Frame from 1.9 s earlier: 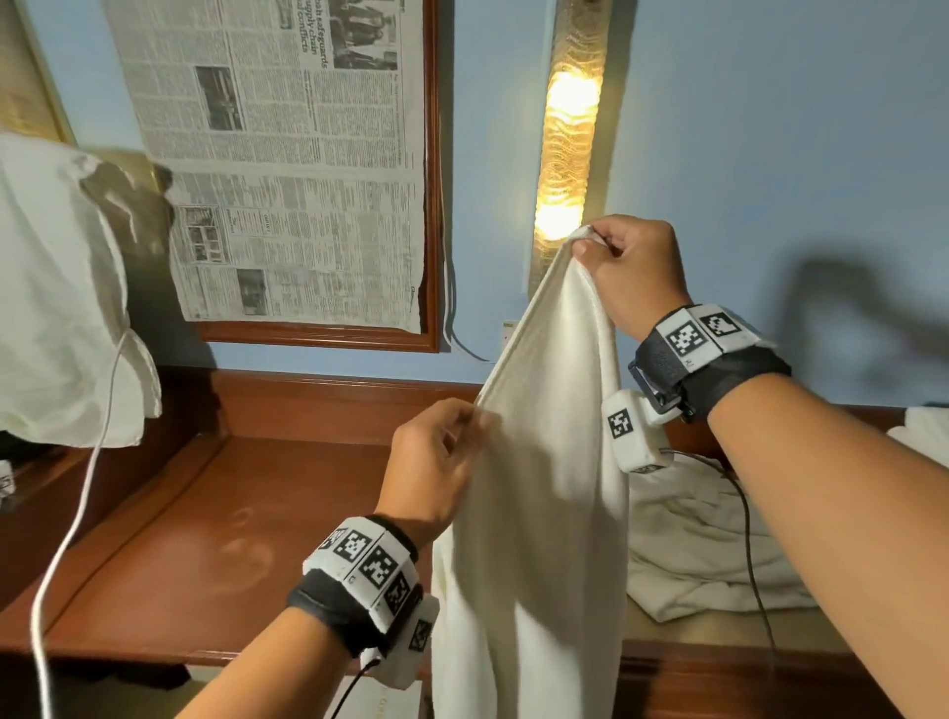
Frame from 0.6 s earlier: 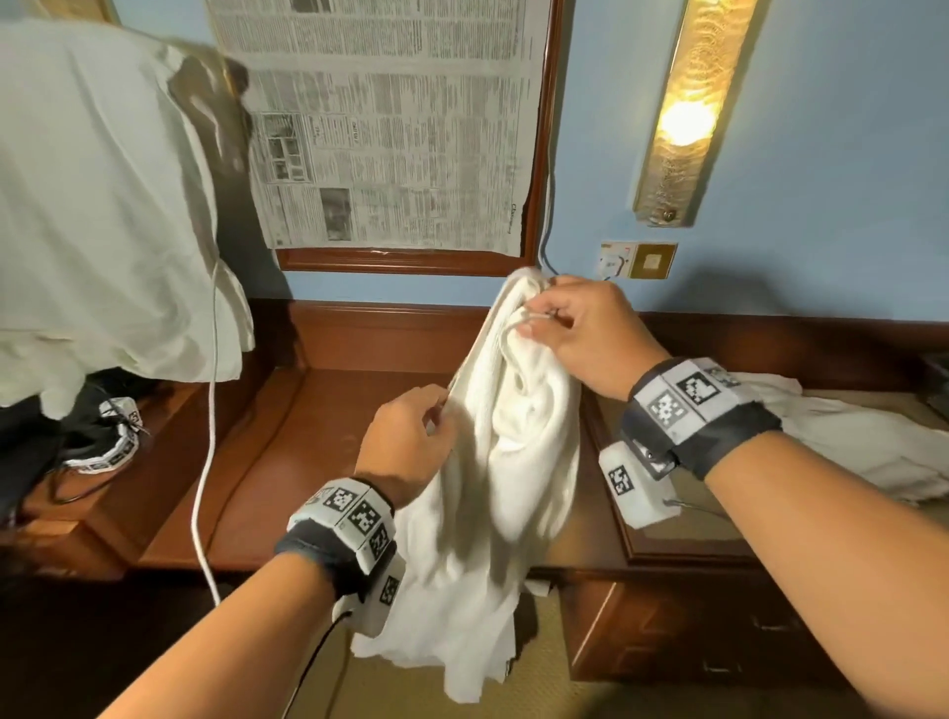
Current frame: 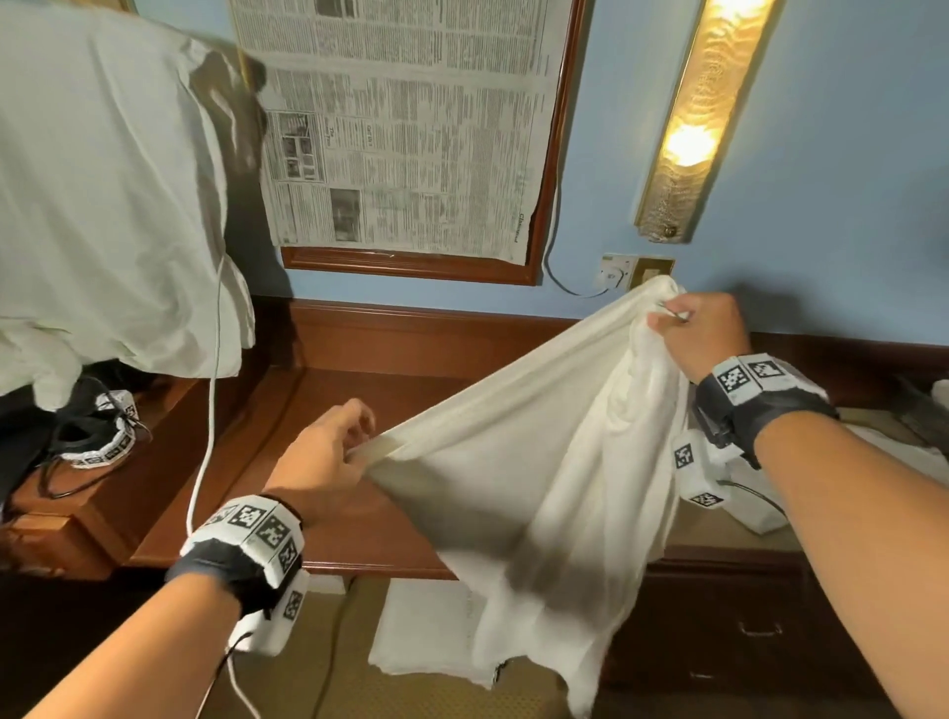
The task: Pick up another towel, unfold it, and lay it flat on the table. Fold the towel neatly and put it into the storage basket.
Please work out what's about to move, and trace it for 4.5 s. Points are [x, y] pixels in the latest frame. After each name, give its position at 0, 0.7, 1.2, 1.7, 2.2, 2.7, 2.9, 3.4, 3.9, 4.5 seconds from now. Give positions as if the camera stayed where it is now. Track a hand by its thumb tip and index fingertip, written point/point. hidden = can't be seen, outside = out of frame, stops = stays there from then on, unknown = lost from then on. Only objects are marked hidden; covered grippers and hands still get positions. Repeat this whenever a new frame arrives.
white hotel towel with gold lettering: [549, 482] [463, 563] [448, 595] [437, 516] [441, 435] [431, 492] [432, 485] [437, 467] [436, 462] [436, 459]
left hand: [375, 453]/[374, 443] [292, 443]/[297, 451] [183, 513]/[193, 523] [205, 443]/[216, 425] [271, 340]/[272, 330] [366, 498]/[351, 465] [370, 464]/[360, 439] [373, 481]/[360, 458] [372, 497]/[358, 470] [375, 504]/[362, 476]
right hand: [654, 315]/[664, 306] [642, 458]/[646, 465] [696, 547]/[688, 540] [668, 453]/[672, 432] [598, 355]/[602, 343] [521, 502]/[534, 475] [518, 477]/[532, 455] [515, 486]/[532, 467] [510, 500]/[525, 477] [507, 506]/[524, 482]

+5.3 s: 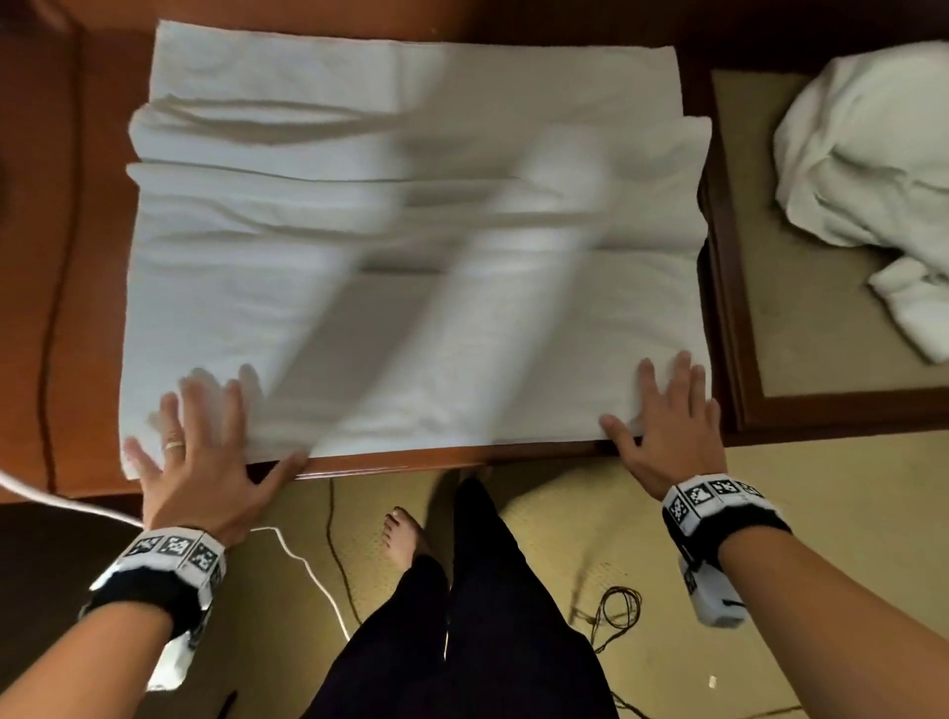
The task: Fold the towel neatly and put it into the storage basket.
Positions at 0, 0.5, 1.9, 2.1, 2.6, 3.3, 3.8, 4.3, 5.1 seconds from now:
white hotel towel with gold lettering: [415, 252] [418, 274] [441, 238] [443, 223] [435, 268] stops
left hand: [306, 451]/[240, 379] [327, 487]/[306, 405] [164, 251]/[178, 258] [163, 245]/[203, 240] [326, 395]/[289, 335] [369, 391]/[327, 331] [308, 361]/[258, 308] [343, 417]/[286, 337] [309, 178]/[284, 141]
right hand: [605, 417]/[645, 360] [594, 457]/[613, 378] [691, 231]/[669, 237] [666, 216]/[653, 220] [541, 353]/[558, 298] [559, 312]/[588, 262] [520, 382]/[532, 322] [534, 394]/[564, 321] [601, 176]/[592, 161]

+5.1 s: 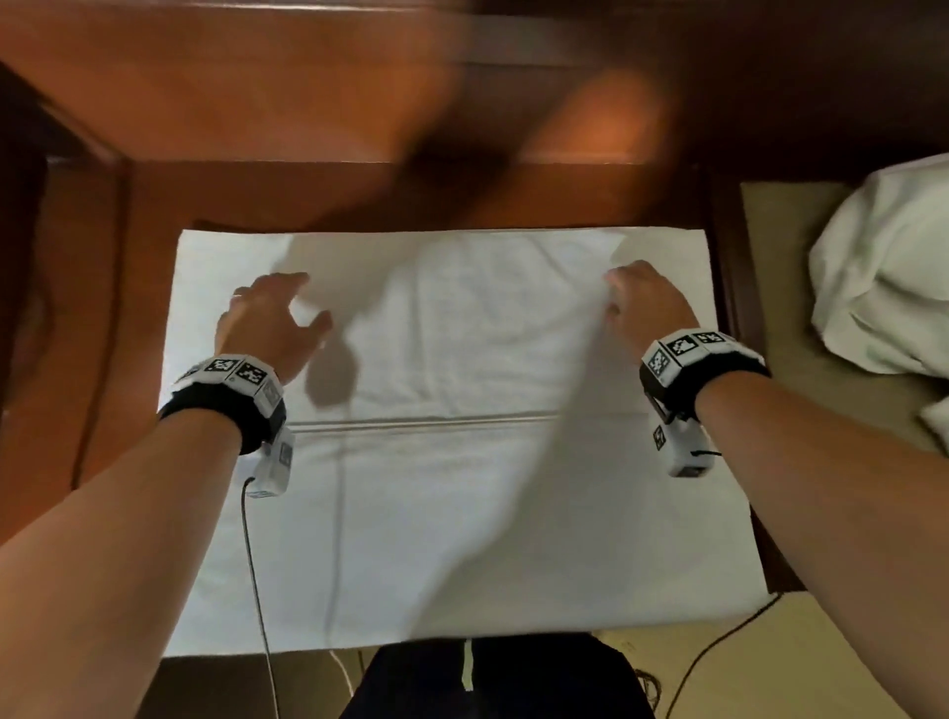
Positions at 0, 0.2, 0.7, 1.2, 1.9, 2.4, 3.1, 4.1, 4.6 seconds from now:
white hotel towel with gold lettering: [452, 430] [452, 430] [462, 425] [440, 552] [438, 450] [437, 405] [435, 411] [411, 410] [383, 437]
left hand: [324, 312]/[303, 273] [325, 285]/[321, 232] [321, 303]/[313, 296] [259, 516]/[246, 499] [328, 526]/[323, 456] [325, 508]/[324, 442] [213, 503]/[218, 457] [377, 467]/[341, 399] [349, 474]/[303, 412]
right hand: [620, 303]/[612, 283] [627, 279]/[608, 232] [639, 278]/[643, 272] [680, 480]/[684, 478] [649, 513]/[637, 448] [686, 489]/[655, 424] [530, 501]/[524, 464] [694, 436]/[714, 406] [641, 467]/[656, 456]

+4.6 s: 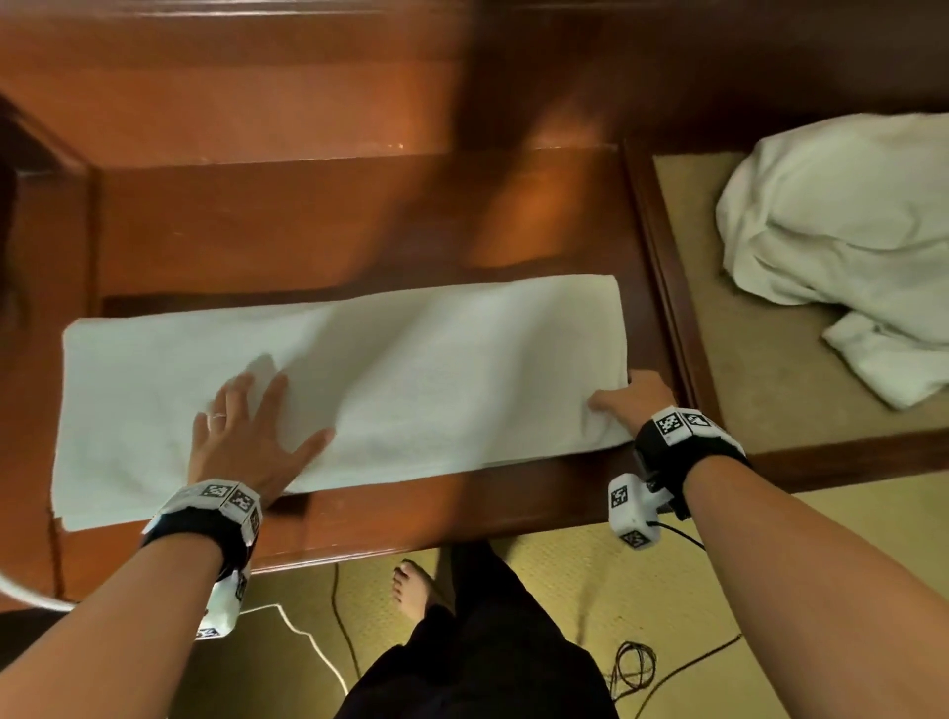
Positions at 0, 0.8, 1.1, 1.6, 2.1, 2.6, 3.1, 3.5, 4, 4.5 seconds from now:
white hotel towel with gold lettering: [356, 394] [430, 344] [418, 364] [483, 308] [481, 319] [480, 319] [483, 323] [479, 343] [586, 379] outside
left hand: [326, 428]/[279, 379] [314, 384]/[306, 344] [260, 431]/[276, 375] [398, 400]/[420, 381] [386, 435]/[399, 415] [454, 384]/[446, 325] [421, 350]/[383, 339] [441, 389]/[423, 370] [540, 385]/[521, 345] outside
right hand: [592, 401]/[605, 393] [533, 245]/[547, 219] [381, 472]/[367, 435] [561, 403]/[556, 371] [569, 453]/[563, 428] [502, 370]/[512, 337] [554, 365]/[575, 356] [508, 392]/[532, 380] [648, 406]/[684, 397] outside

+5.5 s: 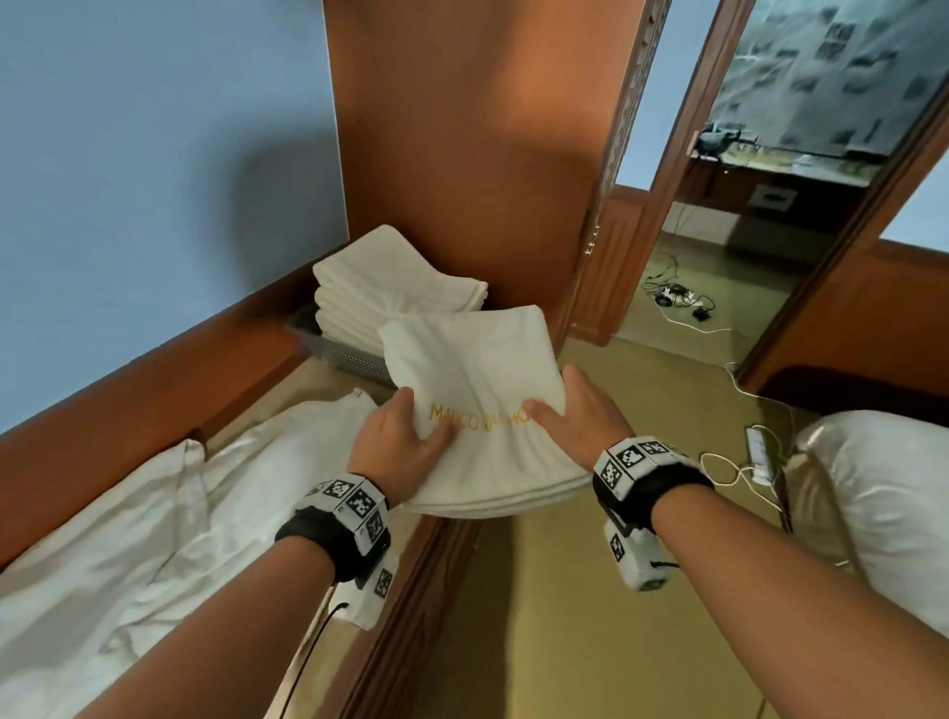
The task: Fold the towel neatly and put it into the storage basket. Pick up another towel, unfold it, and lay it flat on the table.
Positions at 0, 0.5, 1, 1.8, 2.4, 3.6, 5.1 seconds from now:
white hotel towel with gold lettering: [482, 408] [443, 280] [406, 238] [415, 261] [385, 268] stops
white hotel towel with gold lettering: [171, 549] [171, 549] [171, 549] [171, 549] [171, 549] [171, 549] [92, 596]
left hand: [459, 415]/[425, 419] [450, 310]/[431, 302] [418, 264]/[405, 258] [410, 247]/[373, 230] [391, 275]/[347, 257] [302, 418]/[291, 430] outside
right hand: [529, 400]/[559, 397] [483, 267]/[501, 260] [433, 230]/[442, 221] [442, 265]/[430, 252] [429, 291]/[414, 268] [379, 334]/[376, 319] [61, 431]/[64, 441]

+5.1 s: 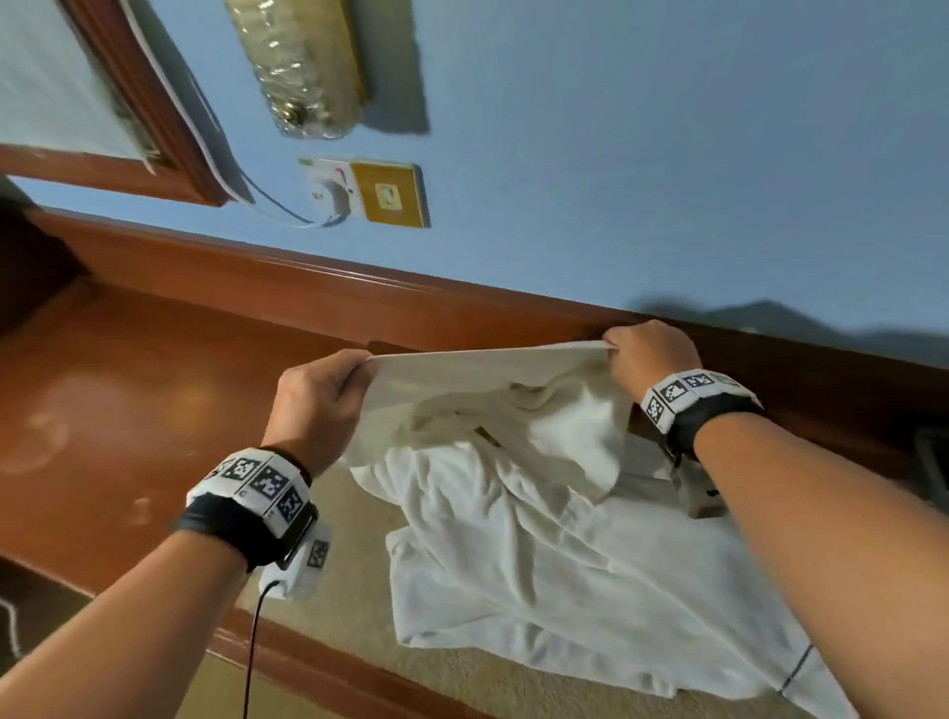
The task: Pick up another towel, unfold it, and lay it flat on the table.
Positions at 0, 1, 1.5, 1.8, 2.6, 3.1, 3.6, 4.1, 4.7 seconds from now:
white hotel towel with gold lettering: [512, 467] [302, 418] [286, 424] [282, 419] [201, 394] [90, 426] [210, 461] [204, 501] [169, 496]
left hand: [367, 364]/[375, 373] outside outside/[17, 272] [42, 231]/[59, 248] outside outside outside outside outside
right hand: [622, 354]/[616, 361] [155, 155]/[160, 181] [225, 277]/[270, 271] [132, 189]/[95, 202] [116, 322]/[136, 331] outside [65, 451]/[97, 482] outside [84, 632]/[50, 671]

